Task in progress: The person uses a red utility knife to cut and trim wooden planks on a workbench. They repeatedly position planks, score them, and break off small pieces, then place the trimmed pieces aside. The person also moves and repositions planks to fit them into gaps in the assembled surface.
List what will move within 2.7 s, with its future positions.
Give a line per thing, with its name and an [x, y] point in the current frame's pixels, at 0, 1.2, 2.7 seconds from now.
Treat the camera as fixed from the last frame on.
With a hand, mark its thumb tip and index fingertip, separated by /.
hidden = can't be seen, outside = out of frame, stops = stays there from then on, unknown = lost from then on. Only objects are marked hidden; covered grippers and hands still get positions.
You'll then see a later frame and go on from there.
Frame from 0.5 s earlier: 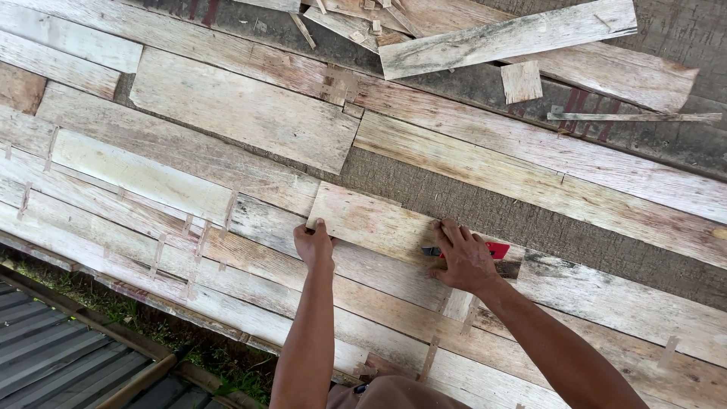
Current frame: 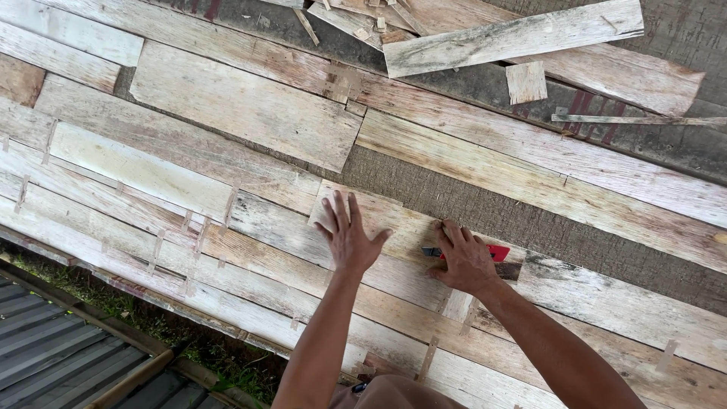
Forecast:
red utility knife: [468, 252] [368, 189] [405, 205]
right hand: [423, 276]/[435, 225] [363, 198]/[372, 195] [414, 213]/[416, 214]

